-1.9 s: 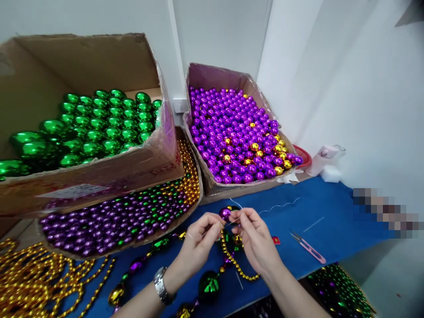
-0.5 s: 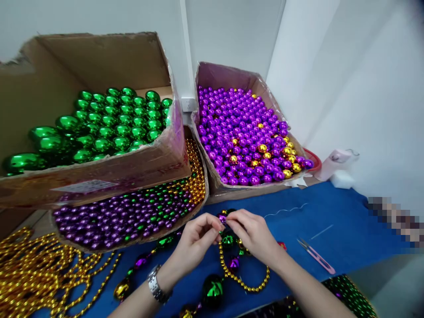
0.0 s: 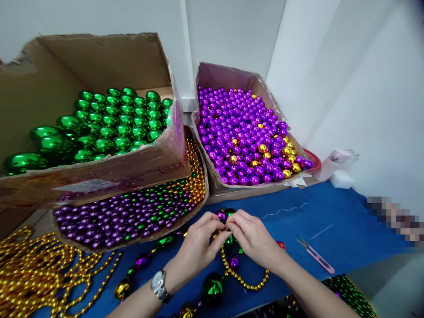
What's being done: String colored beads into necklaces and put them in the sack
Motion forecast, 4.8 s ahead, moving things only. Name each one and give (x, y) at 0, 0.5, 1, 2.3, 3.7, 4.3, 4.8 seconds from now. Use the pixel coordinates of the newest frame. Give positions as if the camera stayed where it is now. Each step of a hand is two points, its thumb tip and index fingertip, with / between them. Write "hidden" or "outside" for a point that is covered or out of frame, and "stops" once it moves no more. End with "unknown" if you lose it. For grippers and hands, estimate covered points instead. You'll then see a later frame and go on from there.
multicolored bead necklace: (224, 260) (227, 255) (231, 255) (225, 256) stops
left hand: (229, 237)/(231, 233) (199, 218)/(199, 229) (210, 210)/(207, 225) (214, 224)/(216, 232) (214, 224)/(216, 226) (212, 224)/(211, 230) (208, 217)/(207, 224)
right hand: (230, 224)/(227, 230) (256, 212)/(248, 221) (253, 208)/(255, 220) (227, 210)/(217, 204) (219, 226)/(213, 229) (237, 220)/(234, 227) (253, 210)/(253, 221)

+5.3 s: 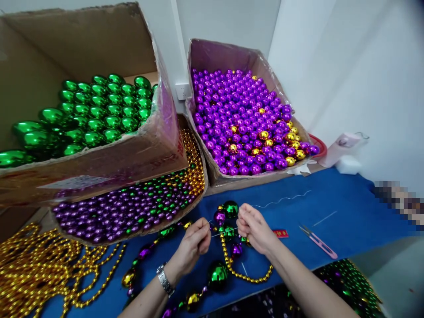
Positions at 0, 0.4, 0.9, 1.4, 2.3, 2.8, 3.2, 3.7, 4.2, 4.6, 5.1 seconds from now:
multicolored bead necklace: (225, 254) (230, 254) (229, 252) (234, 250) (237, 251) (237, 241) (243, 234) stops
pink thread snips: (320, 243) (320, 243) (320, 243) (320, 243) (320, 243) (320, 243) (319, 236) (310, 227) (259, 222) (259, 223) (265, 220)
left hand: (210, 225)/(204, 236) (218, 216)/(220, 225) (215, 202)/(219, 199) (231, 228)/(228, 221) (243, 242)/(249, 226) (242, 223)/(244, 210) (243, 220)/(246, 202) (247, 233)/(250, 205) (249, 241)/(257, 212) (247, 242)/(260, 215) (248, 241)/(258, 212)
right hand: (240, 209)/(246, 220) (222, 228)/(218, 223) (224, 228)/(222, 207) (233, 206)/(233, 219) (256, 175)/(256, 187) (262, 177)/(254, 183) (304, 220)/(303, 219) (309, 228)/(305, 228) (260, 231)/(253, 231) (260, 232)/(255, 235) (268, 224)/(261, 226)

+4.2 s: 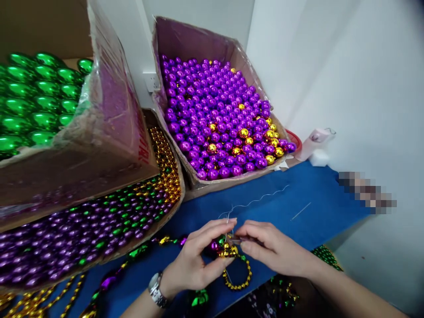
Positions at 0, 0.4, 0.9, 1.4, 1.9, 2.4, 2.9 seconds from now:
pink thread snips: (240, 239) (240, 242) (246, 234) (285, 216) stops
red lighter: hidden hidden hidden (255, 233) (256, 232) (243, 231) (240, 231)
left hand: (230, 260)/(237, 228) (228, 261)/(241, 230) (229, 259)/(238, 227) (226, 250)/(227, 213) (229, 261)/(234, 223) (230, 261)/(231, 216) (232, 261)/(233, 216)
right hand: (241, 247)/(234, 246) (241, 249)/(236, 251) (250, 235)/(243, 237) (261, 232)/(256, 224) (253, 242)/(248, 236) (237, 233)/(242, 234) (232, 234)/(240, 231)

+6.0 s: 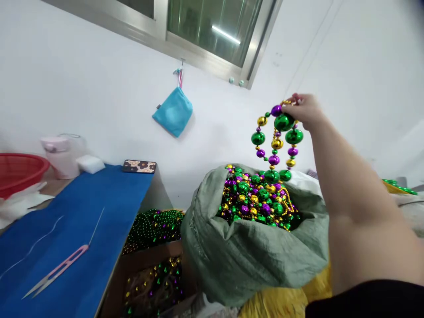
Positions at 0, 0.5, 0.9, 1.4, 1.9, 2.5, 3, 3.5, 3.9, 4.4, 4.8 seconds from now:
red lighter: hidden hidden (256, 145) outside outside outside stops

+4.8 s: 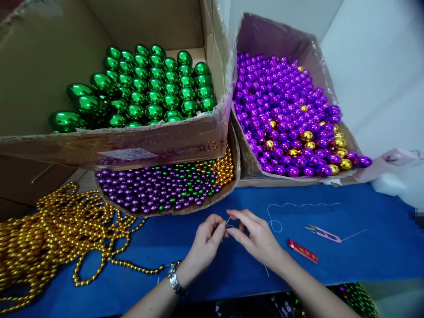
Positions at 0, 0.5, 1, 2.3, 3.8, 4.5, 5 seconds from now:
short gold bead strand: (139, 269) (155, 239) (155, 237) (155, 252) (178, 235) (215, 249) (212, 270)
long wavy white thread: (272, 208) (270, 207) (269, 208) (268, 210) (279, 215) (286, 210) (274, 207)
left hand: (228, 223)/(226, 231) (221, 221)/(220, 227) (222, 224)/(223, 228) (222, 227)/(223, 236) (219, 233)/(222, 218) (214, 253)/(217, 254) unknown
right hand: (233, 229)/(228, 216) (244, 213)/(242, 218) (229, 236)/(223, 237) (229, 234)/(223, 229) (243, 233)/(239, 230) (249, 232)/(246, 233) (272, 258)/(274, 263)

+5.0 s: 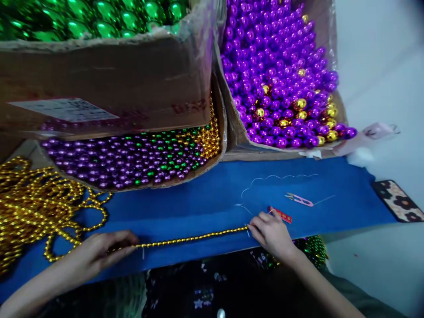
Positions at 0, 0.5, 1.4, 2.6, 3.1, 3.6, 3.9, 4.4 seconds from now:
pink thread snips: (300, 200) (300, 200) (300, 200) hidden (295, 193) (254, 201) (231, 197) (258, 192)
short gold bead strand: (193, 238) (195, 240) (199, 242) (234, 179) (288, 167) stops
long wavy white thread: (257, 179) (255, 181) (254, 183) (294, 173) (290, 173) stops
right hand: (251, 224)/(252, 227) (251, 225)/(253, 229) (250, 231)/(252, 232) (256, 171)/(257, 171) (297, 198)/(294, 191) (256, 205)/(250, 198) (229, 202)/(228, 195) (252, 199)/(251, 189)

